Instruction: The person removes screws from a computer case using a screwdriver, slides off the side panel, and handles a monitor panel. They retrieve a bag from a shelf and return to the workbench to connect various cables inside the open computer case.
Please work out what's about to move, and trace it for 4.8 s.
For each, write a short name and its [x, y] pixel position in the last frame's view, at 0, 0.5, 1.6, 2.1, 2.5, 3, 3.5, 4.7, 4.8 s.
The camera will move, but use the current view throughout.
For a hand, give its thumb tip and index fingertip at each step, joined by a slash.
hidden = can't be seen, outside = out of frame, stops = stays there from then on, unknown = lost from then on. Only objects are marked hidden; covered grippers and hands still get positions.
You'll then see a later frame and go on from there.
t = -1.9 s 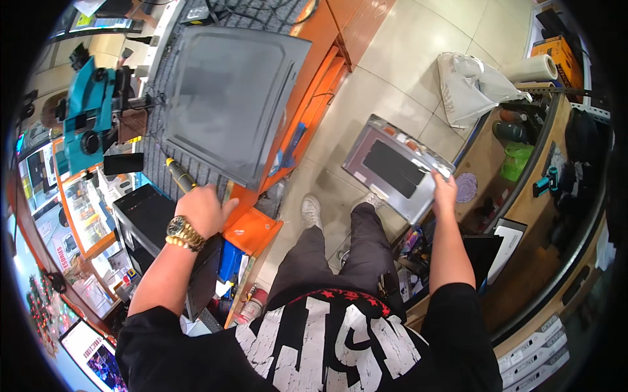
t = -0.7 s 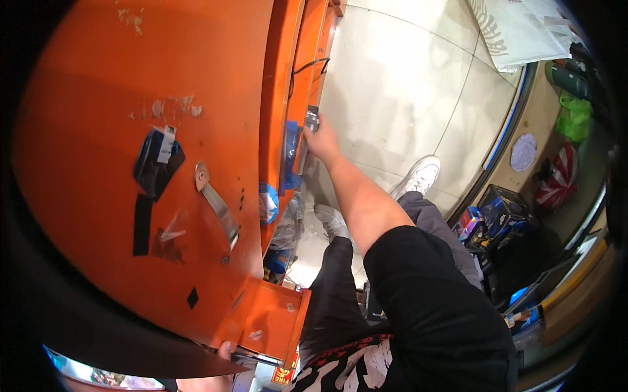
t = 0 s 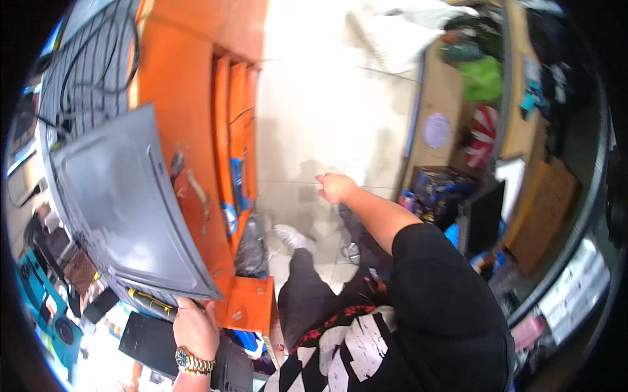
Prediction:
black screen panel with blue backing: [481, 220] [468, 208] [451, 210] [477, 180] [449, 191] [419, 191] [447, 281] [516, 268] [516, 268]
left hand: [211, 308]/[192, 306] [203, 293]/[184, 290] [464, 213]/[456, 206] [499, 169]/[498, 154] [484, 197]/[458, 191] [449, 225]/[432, 221] outside/[447, 376] [577, 304]/[547, 316] [576, 303]/[548, 315]
right hand: [321, 190]/[321, 176] [477, 225]/[484, 223] [487, 233]/[488, 243] [492, 215]/[494, 226] [490, 214]/[490, 221] [489, 212]/[477, 213] [509, 338]/[514, 321] [501, 350]/[501, 337] [501, 350]/[501, 337]

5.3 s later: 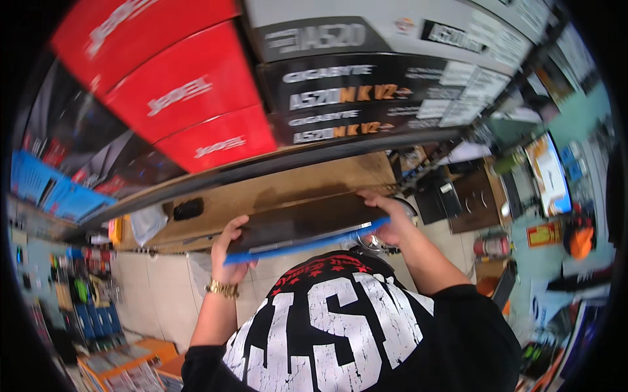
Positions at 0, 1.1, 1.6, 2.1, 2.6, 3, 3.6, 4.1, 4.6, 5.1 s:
black screen panel with blue backing: [306, 227] [454, 239] [441, 217] [431, 215] [434, 218] [435, 215] [416, 183] [405, 173] hidden hidden
flat cardboard box: hidden [399, 157] [399, 157] [401, 158] [404, 158] [403, 157] [414, 151] stops
left hand: [238, 229]/[252, 221] [427, 211]/[421, 206] [397, 174]/[396, 178] [394, 171]/[390, 174] [385, 170]/[382, 181] [380, 169]/[379, 179] [386, 160]/[383, 165] [383, 162]/[382, 168] [383, 166]/[387, 169] [377, 167]/[382, 169]
right hand: [375, 200]/[359, 195] [476, 264]/[473, 256] [456, 235]/[453, 233] [444, 234]/[442, 230] [448, 237]/[447, 233] [449, 234]/[448, 231] [421, 190]/[418, 187] [402, 165]/[396, 165] [391, 181]/[389, 181] [395, 178]/[394, 179]

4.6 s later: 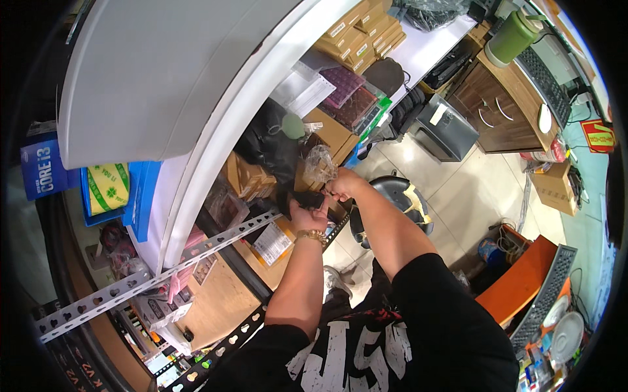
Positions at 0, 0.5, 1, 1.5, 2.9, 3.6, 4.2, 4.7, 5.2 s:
left hand: [293, 197]/[305, 189] [291, 198]/[302, 190] [325, 222]/[337, 225] [345, 297]/[357, 278] [336, 311]/[334, 299] [446, 294]/[442, 283] [502, 272]/[501, 259] [508, 275]/[510, 266] [497, 313]/[498, 303]
right hand: [327, 191]/[327, 190] [324, 191]/[328, 187] [413, 245]/[420, 250] [458, 315]/[411, 297] unknown

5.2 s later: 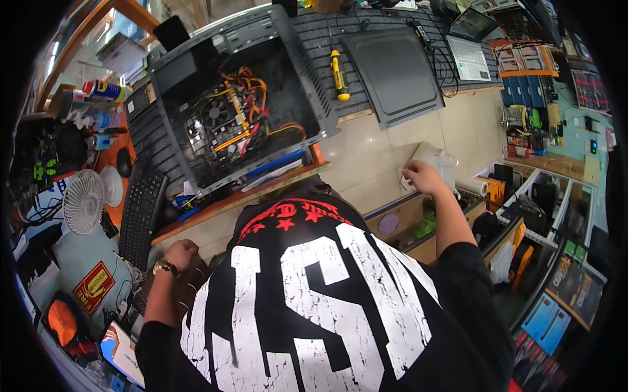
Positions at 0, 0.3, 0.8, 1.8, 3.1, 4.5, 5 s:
left hand: [198, 252]/[199, 253] [229, 252]/[229, 252] [208, 216]/[209, 219] [202, 163]/[184, 151] [198, 168]/[185, 151] [224, 72]/[219, 71] [218, 75]/[214, 73]
right hand: [405, 171]/[407, 172] [394, 136]/[396, 138] [357, 131]/[353, 133] [308, 109]/[327, 88] [309, 109]/[322, 90] [308, 111]/[325, 90] [305, 112]/[318, 93]

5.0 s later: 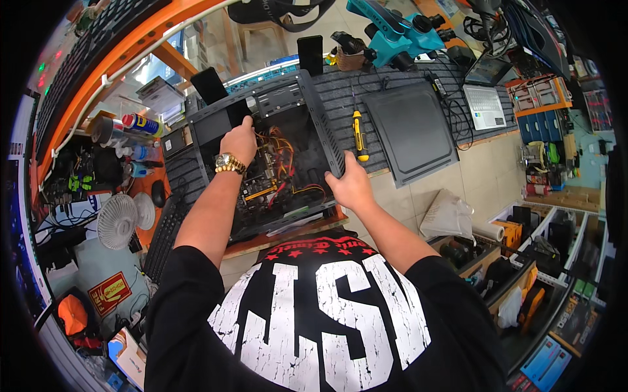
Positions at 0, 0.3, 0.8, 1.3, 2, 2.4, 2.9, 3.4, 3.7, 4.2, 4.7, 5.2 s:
open black computer case: [270, 152] [267, 158] [272, 158] [279, 151] [292, 140] [292, 142] [296, 144] [296, 143] [295, 143] [292, 146] [295, 144] [297, 143]
black cable with small plug: hidden hidden hidden hidden [59, 213] [58, 210] [65, 225] [170, 222] [201, 157] [223, 175] [229, 183] [231, 184]
left hand: [254, 129]/[250, 127] [251, 133]/[250, 124] [171, 217]/[171, 215] [142, 242]/[144, 243] [61, 214]/[62, 219] [61, 212]/[63, 216] [65, 224]/[66, 229] [173, 220]/[172, 217] [204, 172]/[206, 162] [223, 183]/[223, 182] [229, 189]/[231, 191] [230, 191]/[232, 188]
right hand: [330, 174]/[342, 156] [330, 173]/[344, 154] [334, 172]/[350, 151] [344, 167]/[357, 148] [354, 159]/[372, 145] [355, 159]/[374, 147] [356, 159]/[376, 147] [355, 160]/[374, 150] stops

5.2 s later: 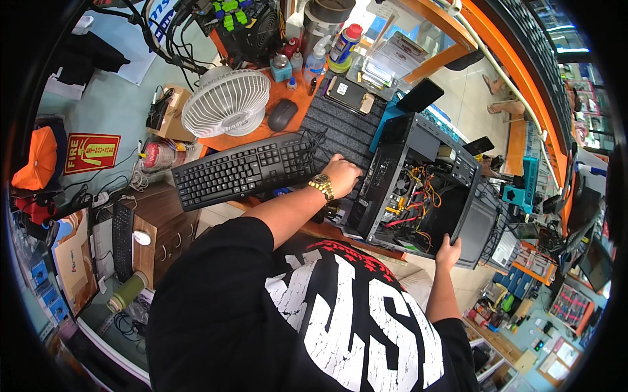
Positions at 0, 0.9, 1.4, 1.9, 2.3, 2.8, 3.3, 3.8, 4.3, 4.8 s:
open black computer case: [417, 184] [416, 186] [419, 185] [433, 195] [436, 189] [432, 196] [425, 189] [429, 196] stops
black power cord: hidden hidden [207, 85] [207, 85] [216, 78] [216, 81] [199, 88] [200, 81] [207, 85] [194, 83]
left hand: [357, 179]/[358, 177] [354, 187]/[350, 182] [199, 136]/[196, 129] [217, 105]/[218, 98] [219, 88]/[216, 78] [221, 87]/[222, 85] [206, 95]/[204, 90] [198, 85]/[198, 83] [207, 94]/[211, 93] [194, 90]/[195, 88]
right hand: [449, 234]/[457, 235] [449, 233]/[458, 237] [450, 230]/[462, 232] [447, 240]/[460, 239] [439, 246]/[453, 245] [437, 244]/[451, 242] [435, 241]/[448, 239] [434, 242]/[448, 239] [432, 238]/[446, 234] [432, 233]/[447, 229]

